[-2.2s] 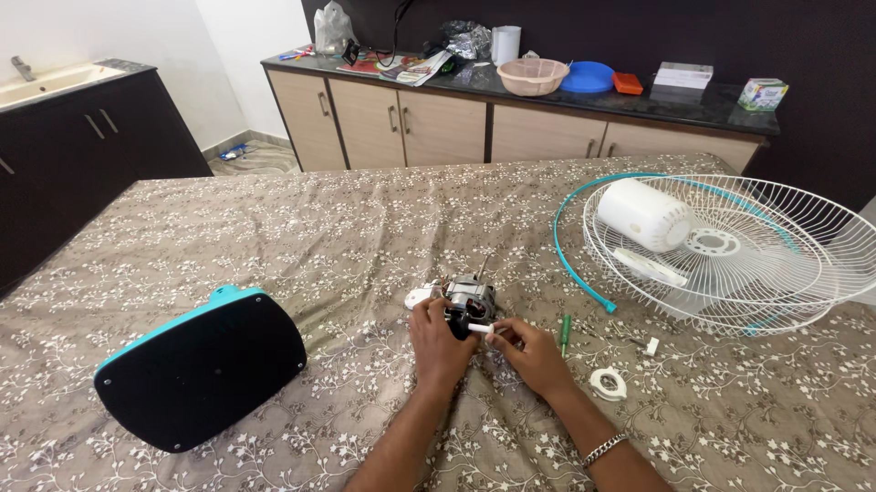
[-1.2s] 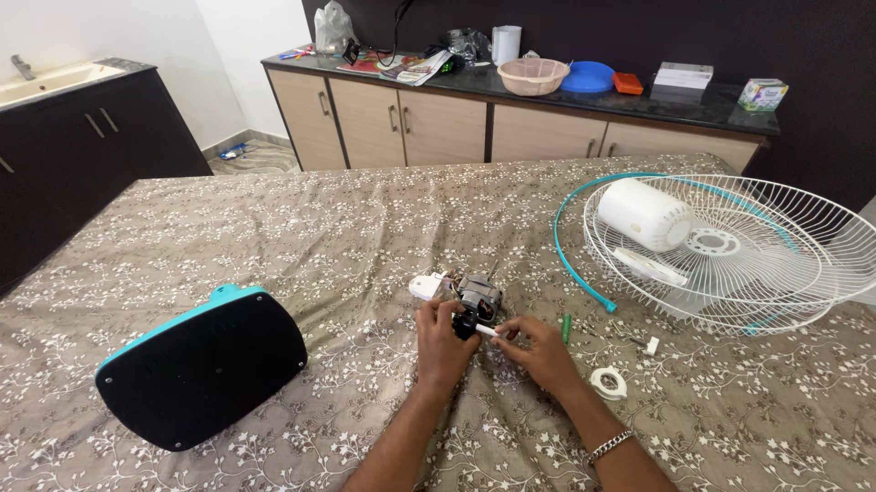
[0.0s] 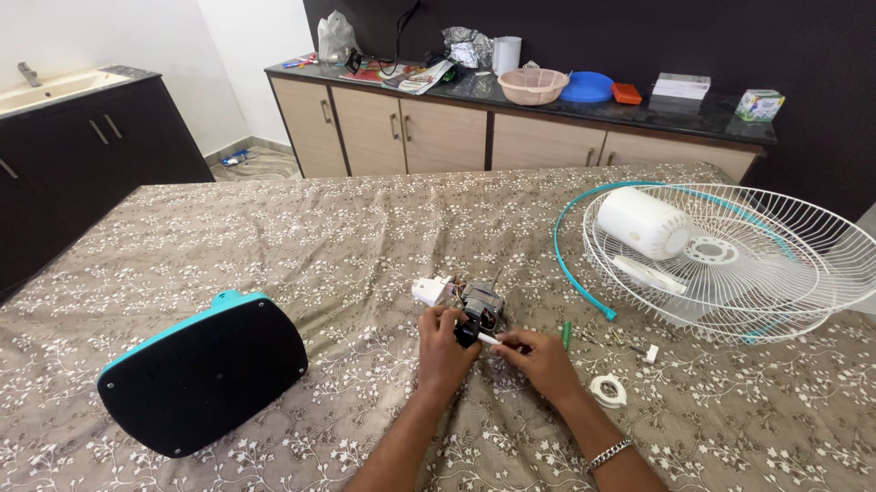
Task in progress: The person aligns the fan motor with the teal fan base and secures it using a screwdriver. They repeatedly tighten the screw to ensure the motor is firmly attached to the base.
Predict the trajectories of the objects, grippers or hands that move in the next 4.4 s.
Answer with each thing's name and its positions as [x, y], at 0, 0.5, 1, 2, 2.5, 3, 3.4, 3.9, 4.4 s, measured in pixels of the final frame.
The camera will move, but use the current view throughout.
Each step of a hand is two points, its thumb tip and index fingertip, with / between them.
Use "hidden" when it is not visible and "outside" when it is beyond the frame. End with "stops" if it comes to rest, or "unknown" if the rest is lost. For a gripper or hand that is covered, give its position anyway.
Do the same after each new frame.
left hand: [478, 345]/[461, 318] [478, 346]/[460, 316] [477, 345]/[461, 317] [473, 345]/[458, 313] [432, 317]/[418, 313] [447, 315]/[427, 302] [440, 302]/[437, 297] [436, 310]/[440, 310] [426, 305]/[450, 303]
right hand: [497, 351]/[501, 340] [498, 343]/[503, 335] [497, 349]/[501, 350] [500, 346]/[502, 338] [493, 341]/[496, 317] [524, 331]/[517, 316] [528, 331]/[521, 317] [523, 339]/[519, 329] [500, 341]/[506, 331]

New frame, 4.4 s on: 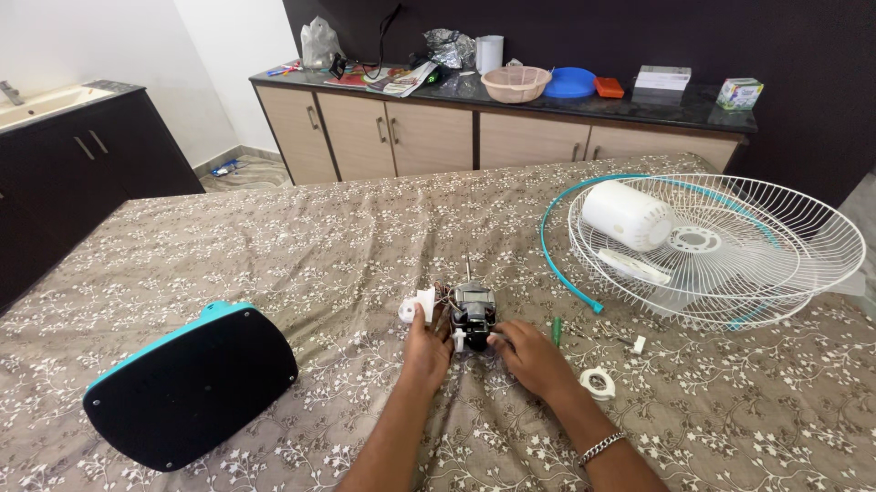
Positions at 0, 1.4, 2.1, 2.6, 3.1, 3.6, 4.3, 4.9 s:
fan motor with white bracket: [471, 310] [478, 315] [474, 311] [472, 310] [499, 297] [501, 297] [498, 306] [495, 312]
teal fan base: [192, 383] [192, 383] [199, 378] [266, 316] [360, 325] [361, 323] [311, 295] [318, 295]
left hand: [416, 306]/[442, 303] [389, 301]/[377, 298] [122, 385]/[52, 407] [261, 358]/[220, 331] [374, 411]/[395, 382] [365, 279]/[326, 239] [376, 295]/[407, 268] [378, 317]/[349, 294]
right hand: [491, 339]/[497, 328] [486, 356]/[501, 334] [475, 356]/[493, 343] [471, 353]/[488, 333] [489, 335]/[511, 326] [493, 334]/[513, 328] [499, 344]/[515, 326] [496, 351]/[513, 329]

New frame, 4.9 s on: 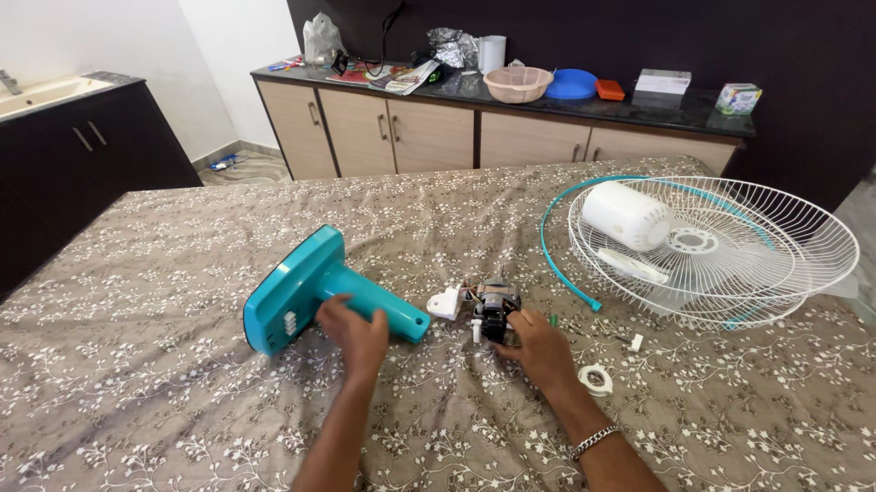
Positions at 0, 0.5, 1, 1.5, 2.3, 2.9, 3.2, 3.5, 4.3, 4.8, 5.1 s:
teal fan base: [318, 291] [307, 283] [275, 288] [273, 293] [285, 314] [322, 299] [322, 292] [324, 291] [326, 286] [335, 282] [337, 292]
left hand: [377, 314]/[348, 291] [357, 285]/[355, 279] [290, 313]/[332, 276] [280, 351]/[328, 297] [315, 313]/[291, 322] [370, 306]/[340, 305] [371, 301]/[340, 309] [392, 301]/[362, 301] [385, 305]/[386, 296] [410, 304]/[400, 296] [422, 309]/[409, 299]
right hand: [495, 348]/[512, 326] [498, 350]/[513, 326] [497, 353]/[512, 327] [498, 356]/[514, 330] [492, 352]/[517, 330] [495, 325]/[526, 325] [491, 309]/[533, 281] [464, 310]/[498, 263] [495, 324]/[509, 282] [501, 328]/[520, 283] [495, 336]/[508, 289]

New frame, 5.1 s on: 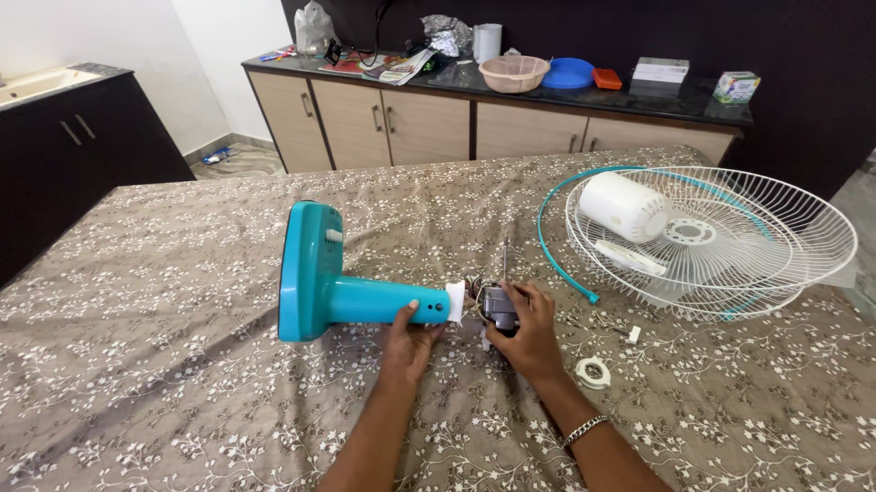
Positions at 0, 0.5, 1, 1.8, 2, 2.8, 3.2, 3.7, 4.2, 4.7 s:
fan motor with white bracket: [497, 307] [510, 302] [509, 308] [515, 305] [515, 305] [515, 305] [515, 305] [511, 292] [514, 298] [517, 296]
teal fan base: [330, 286] [345, 279] [354, 273] [349, 284] [347, 284] [349, 284] [349, 284] [351, 278] [346, 281] [347, 287]
left hand: [415, 304]/[403, 293] [424, 300]/[428, 293] [429, 300]/[432, 297] [432, 308]/[428, 291] [432, 308]/[428, 291] [432, 315]/[432, 295] [428, 318]/[430, 299] [428, 308]/[434, 300] [416, 295]/[429, 294] [427, 298]/[434, 296]
right hand: [489, 330]/[503, 283] [502, 323]/[518, 275] [501, 321]/[519, 276] [586, 368]/[597, 343] [584, 392]/[592, 360] [624, 340]/[639, 325] [612, 310]/[614, 312] [481, 333]/[480, 304] [470, 331]/[471, 307] [472, 320]/[474, 304]

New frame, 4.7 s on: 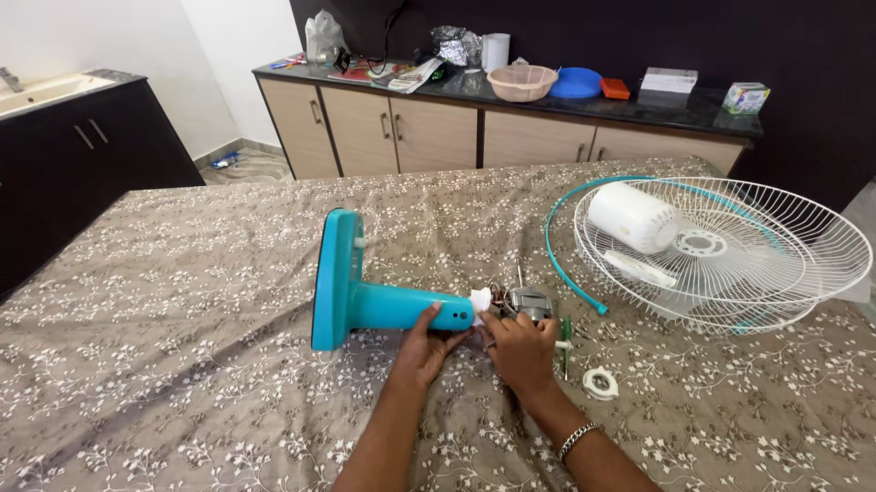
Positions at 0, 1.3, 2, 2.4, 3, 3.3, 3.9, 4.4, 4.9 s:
white wing-knob bolt: hidden [476, 325] [463, 319] stops
right hand: [482, 331]/[484, 315] [481, 331]/[474, 317] [465, 328]/[466, 315] [468, 323]/[456, 298] [447, 340]/[460, 308] [451, 355]/[465, 323] [454, 352]/[461, 296] [447, 354]/[463, 344] [450, 342]/[473, 305]

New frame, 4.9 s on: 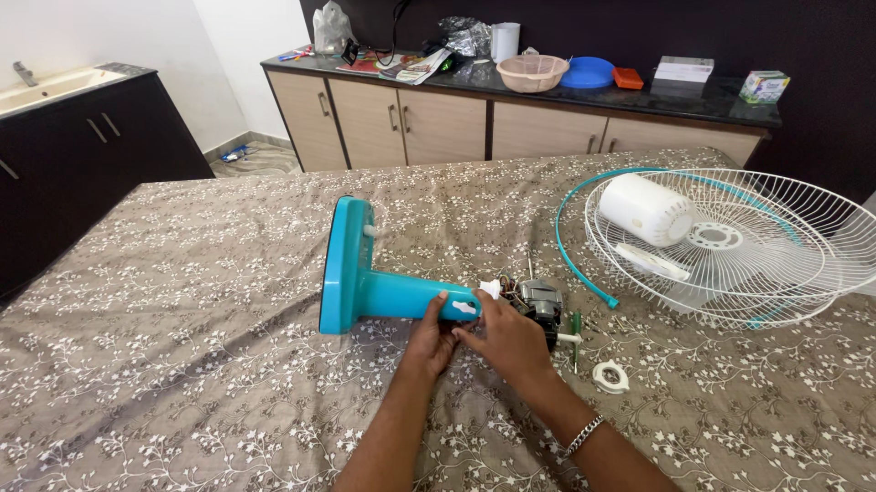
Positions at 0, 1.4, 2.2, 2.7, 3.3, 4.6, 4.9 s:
right hand: [456, 330]/[479, 293] [453, 309]/[482, 293] [453, 315]/[473, 299] [456, 310]/[468, 282] [452, 320]/[463, 301] [566, 256]/[567, 279] [597, 313]/[603, 312]

